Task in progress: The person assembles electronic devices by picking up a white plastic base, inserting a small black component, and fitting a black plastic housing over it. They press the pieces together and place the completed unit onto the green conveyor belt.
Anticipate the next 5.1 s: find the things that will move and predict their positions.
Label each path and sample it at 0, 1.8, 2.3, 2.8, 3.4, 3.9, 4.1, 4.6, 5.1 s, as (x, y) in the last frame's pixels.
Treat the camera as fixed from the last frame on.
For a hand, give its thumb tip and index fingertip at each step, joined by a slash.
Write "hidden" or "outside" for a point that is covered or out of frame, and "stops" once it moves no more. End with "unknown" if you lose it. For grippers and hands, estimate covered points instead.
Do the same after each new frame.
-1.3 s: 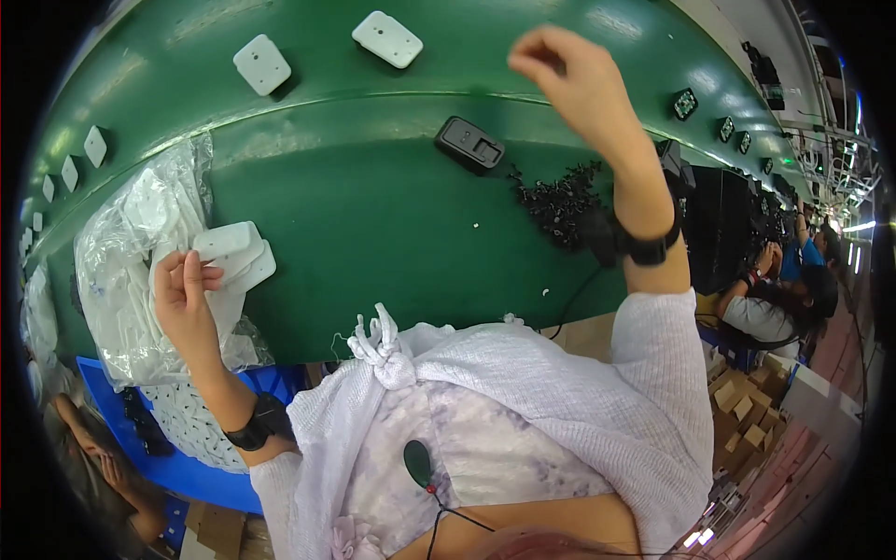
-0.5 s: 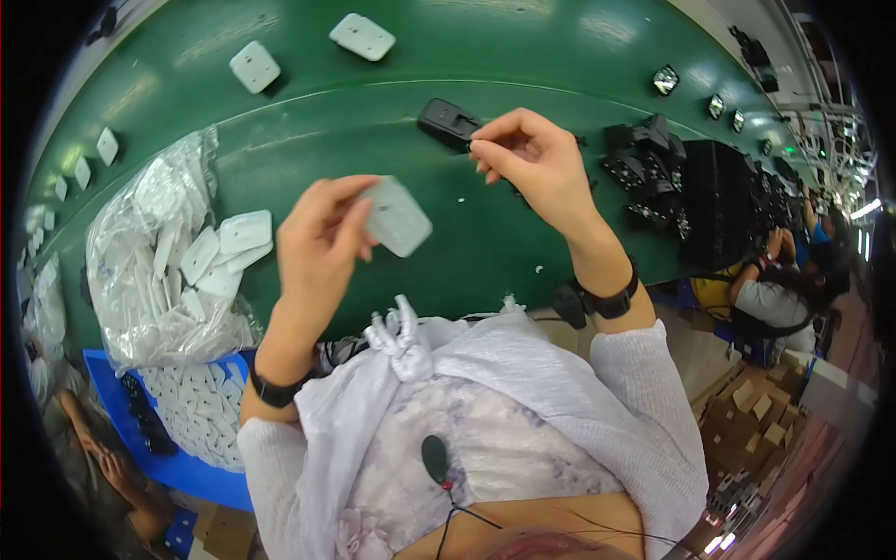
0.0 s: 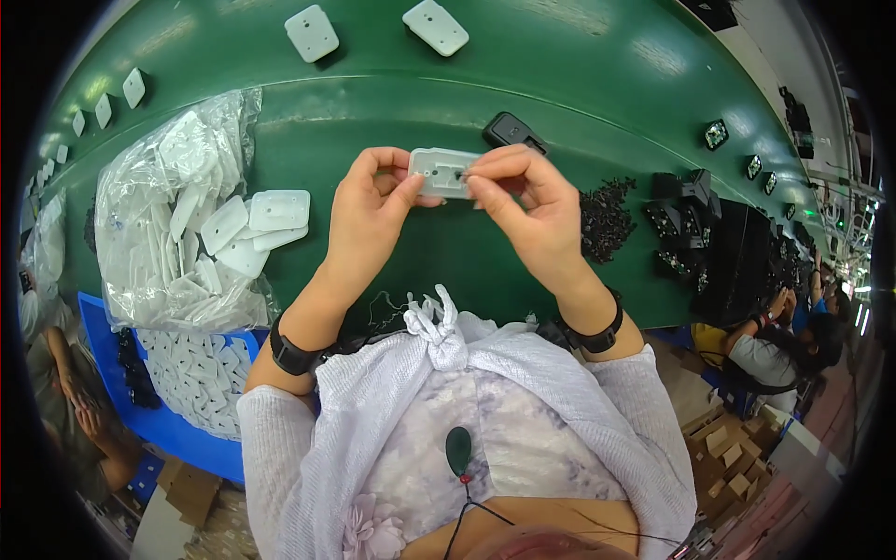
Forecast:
white plastic base: (444, 174) (448, 192) (415, 172) (474, 206) (474, 206) (480, 198) (482, 195) (488, 187) (494, 165)
black plastic housing: (514, 136) (514, 136) (521, 143) (455, 161) (504, 185) (476, 197) (476, 195) (484, 170) (477, 139)
small black component: (458, 174) (434, 198) (415, 163) (479, 205) hidden hidden hidden hidden hidden
left hand: (416, 173)/(414, 153) (420, 196)/(426, 171) (409, 143)/(412, 131) (405, 194)/(414, 144) (459, 200)/(469, 136) (421, 205)/(468, 175) (420, 208)/(467, 179) (464, 196)/(460, 159) (472, 194)/(469, 175)
right hand: (478, 184)/(477, 172) (447, 203)/(468, 193) (520, 164)/(527, 122) (476, 185)/(466, 140) (521, 207)/(523, 168) (501, 214)/(486, 178) (499, 220)/(481, 182) (517, 167)/(510, 135) (496, 160)/(504, 120)

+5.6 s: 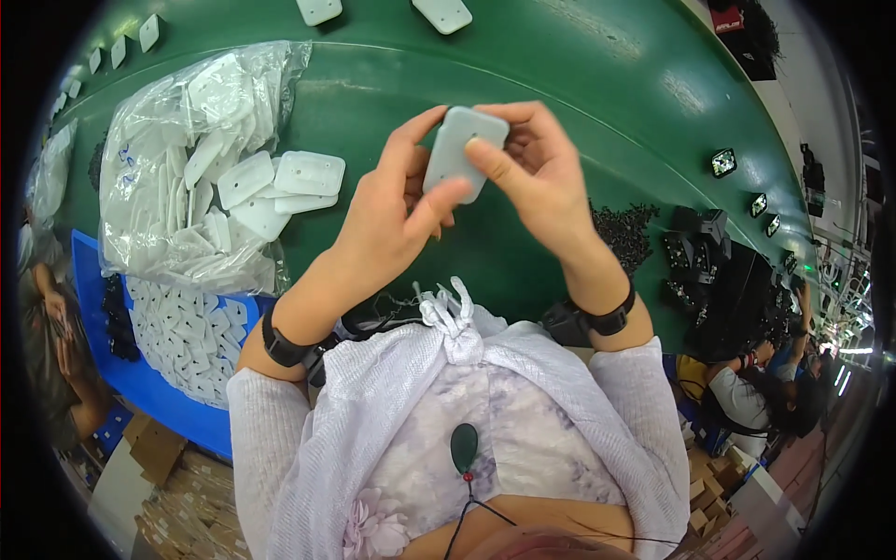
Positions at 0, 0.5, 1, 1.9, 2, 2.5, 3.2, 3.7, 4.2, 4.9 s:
white plastic base: (465, 154) (619, 217) (768, 403) (502, 189) (502, 190) (496, 196) (475, 198) (465, 198) (457, 198) (445, 197)
black plastic housing: (435, 140) (625, 182) (784, 382) (508, 164) (506, 152) (500, 163) (480, 190) (497, 183) (534, 158) (534, 158)
left hand: (464, 185)/(443, 115) (577, 268)/(602, 134) (695, 410)/(774, 340) (503, 197)/(503, 130) (500, 195)/(496, 149) (494, 192)/(485, 152) (455, 220)/(463, 143) (464, 218)/(459, 160) (445, 224)/(449, 171) (426, 217)/(436, 183)
right hand: (471, 148)/(477, 116) (638, 218)/(655, 142) (728, 400)/(781, 302) (560, 175)/(531, 126) (556, 180)/(527, 123) (511, 203)/(515, 151) (492, 210)/(497, 175) (505, 206)/(523, 169) (489, 208)/(491, 197) (468, 200)/(465, 193)

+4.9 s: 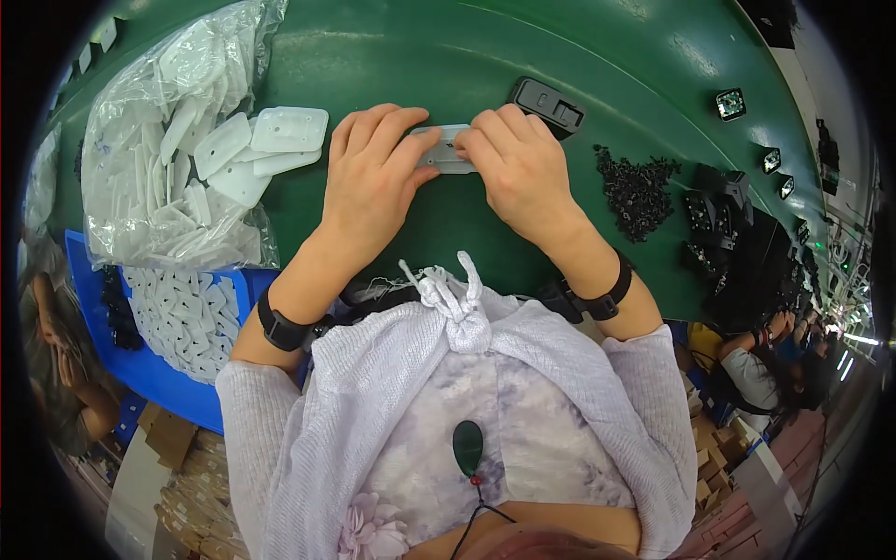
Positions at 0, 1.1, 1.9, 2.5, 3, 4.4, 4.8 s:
white plastic base: (445, 148) (447, 149) (447, 149) (446, 149) (450, 148) (461, 165) (481, 146)
black plastic housing: (547, 108) (547, 108) (547, 108) (547, 108) (547, 108) (464, 138) (466, 118)
left hand: (424, 172)/(434, 134) (435, 158)/(426, 123) (426, 171)/(432, 129) (425, 171)/(433, 129) (427, 171)/(434, 129) (420, 168)/(437, 123) (459, 168)/(449, 146)
right hand: (471, 152)/(468, 144) (477, 148)/(481, 143) (494, 150)/(486, 130) (474, 154)/(472, 144) (478, 162)/(471, 146) (479, 153)/(462, 107) (485, 148)/(483, 88)

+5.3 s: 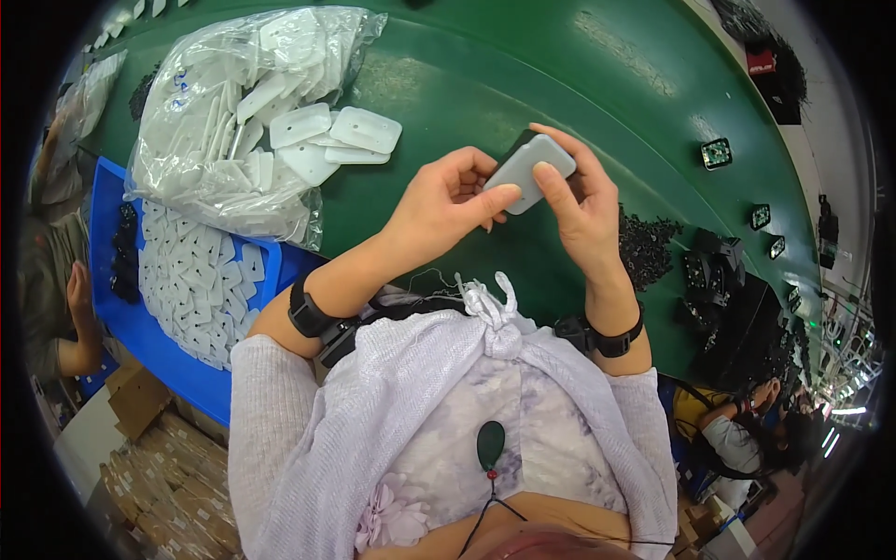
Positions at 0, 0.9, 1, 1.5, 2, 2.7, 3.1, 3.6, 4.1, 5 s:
white plastic base: (529, 174) (651, 283) (671, 306) (764, 446) (733, 315) (776, 415) (771, 418) (493, 163) (511, 175) (490, 186)
black plastic housing: (517, 147) (682, 254) (704, 274) (794, 378) (749, 272) (801, 363) (795, 362) (516, 177) (531, 177) (533, 176)
left hand: (512, 191)/(506, 182) (745, 508)/(811, 453) (741, 492)/(802, 441) (721, 426)/(728, 378) (698, 314)/(722, 251) (718, 413)/(761, 347) (714, 424)/(776, 351) (504, 187)/(517, 141) (519, 192)/(525, 133) (524, 182)/(526, 165)
right hand: (539, 169)/(539, 130) (786, 411)/(862, 351) (785, 413)/(860, 349) (776, 408)/(837, 303) (747, 322)/(771, 215) (744, 403)/(808, 299) (735, 385)/(798, 288) (512, 220)/(535, 168) (538, 196)/(546, 159) (557, 189)/(545, 158)

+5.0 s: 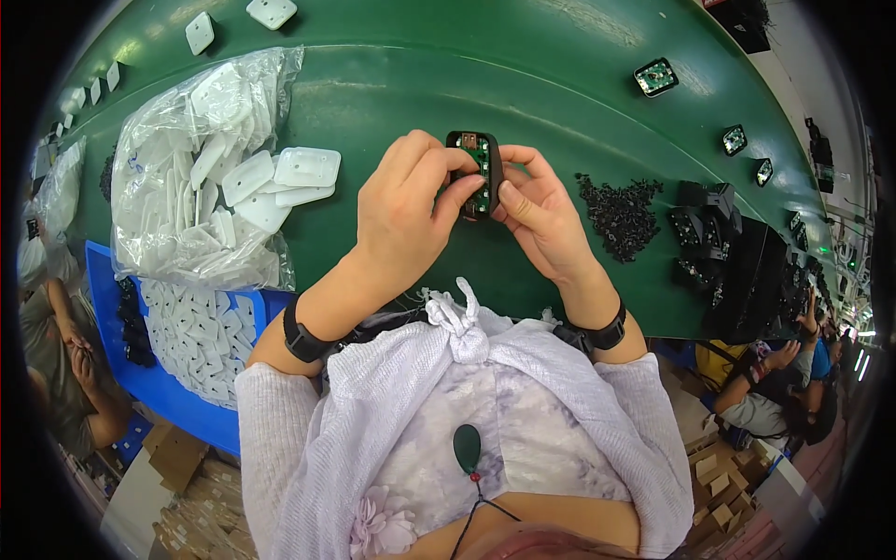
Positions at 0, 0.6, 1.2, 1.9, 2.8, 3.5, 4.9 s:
white plastic base: (432, 202) (417, 218) stops
black plastic housing: (475, 175) (476, 178) (473, 182) (475, 177) (476, 189) (495, 197) (500, 177)
left hand: (470, 182)/(465, 165) (471, 192)/(465, 142) (473, 199)/(465, 149) (474, 192)/(467, 143) (464, 190)/(453, 160) (476, 204)/(473, 174) (482, 192)/(475, 152)
right hand: (506, 181)/(490, 150) (518, 182)/(493, 148) (515, 183)/(488, 151) (518, 181)/(490, 149) (479, 211)/(471, 164) (480, 222)/(483, 179) (497, 217)/(500, 168)

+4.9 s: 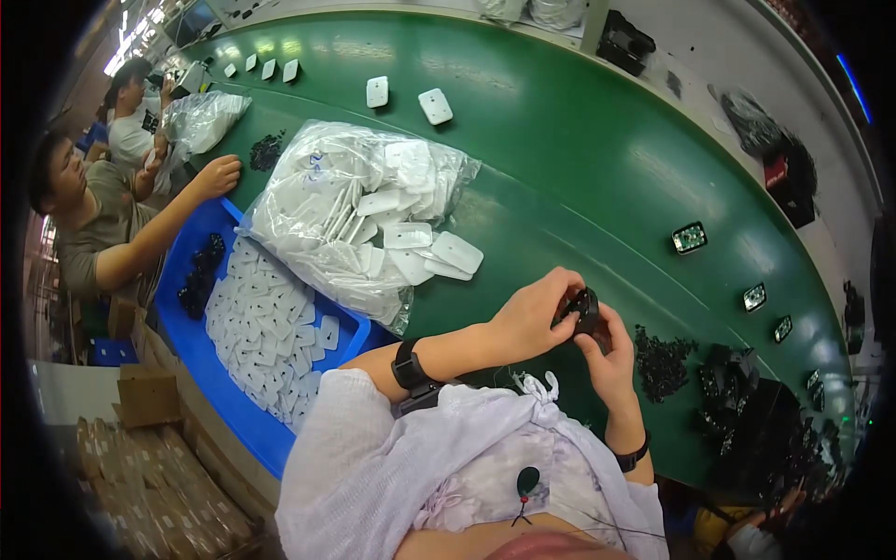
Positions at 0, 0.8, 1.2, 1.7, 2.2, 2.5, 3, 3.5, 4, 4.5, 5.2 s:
white plastic base: (521, 318) (521, 318) (521, 318) (521, 318) (521, 318) (521, 318) (521, 318) (521, 318) (516, 319) (504, 288) (553, 270)
black plastic housing: (581, 312) (586, 324) (591, 361) (763, 340) (790, 289) (808, 257) (824, 215) (824, 215) hidden hidden hidden
left hand: (571, 314)/(576, 285) (561, 305)/(568, 277) (557, 300)/(565, 280) (556, 287)/(565, 275) (493, 248)/(501, 239) (468, 247)/(474, 237) (482, 255)/(492, 244) (504, 341)/(504, 299) (515, 339)/(519, 285) (487, 281)/(497, 267) (546, 283)/(554, 269)
right hand: (574, 337)/(586, 303) (598, 343)/(616, 310) (599, 380)/(616, 355) (790, 372)/(777, 356) (807, 278)/(801, 288) (827, 252)/(819, 268) (863, 274)/(859, 281) (695, 361)/(698, 345) (594, 356)/(599, 341) (563, 310)/(566, 292) (564, 285)/(566, 274)

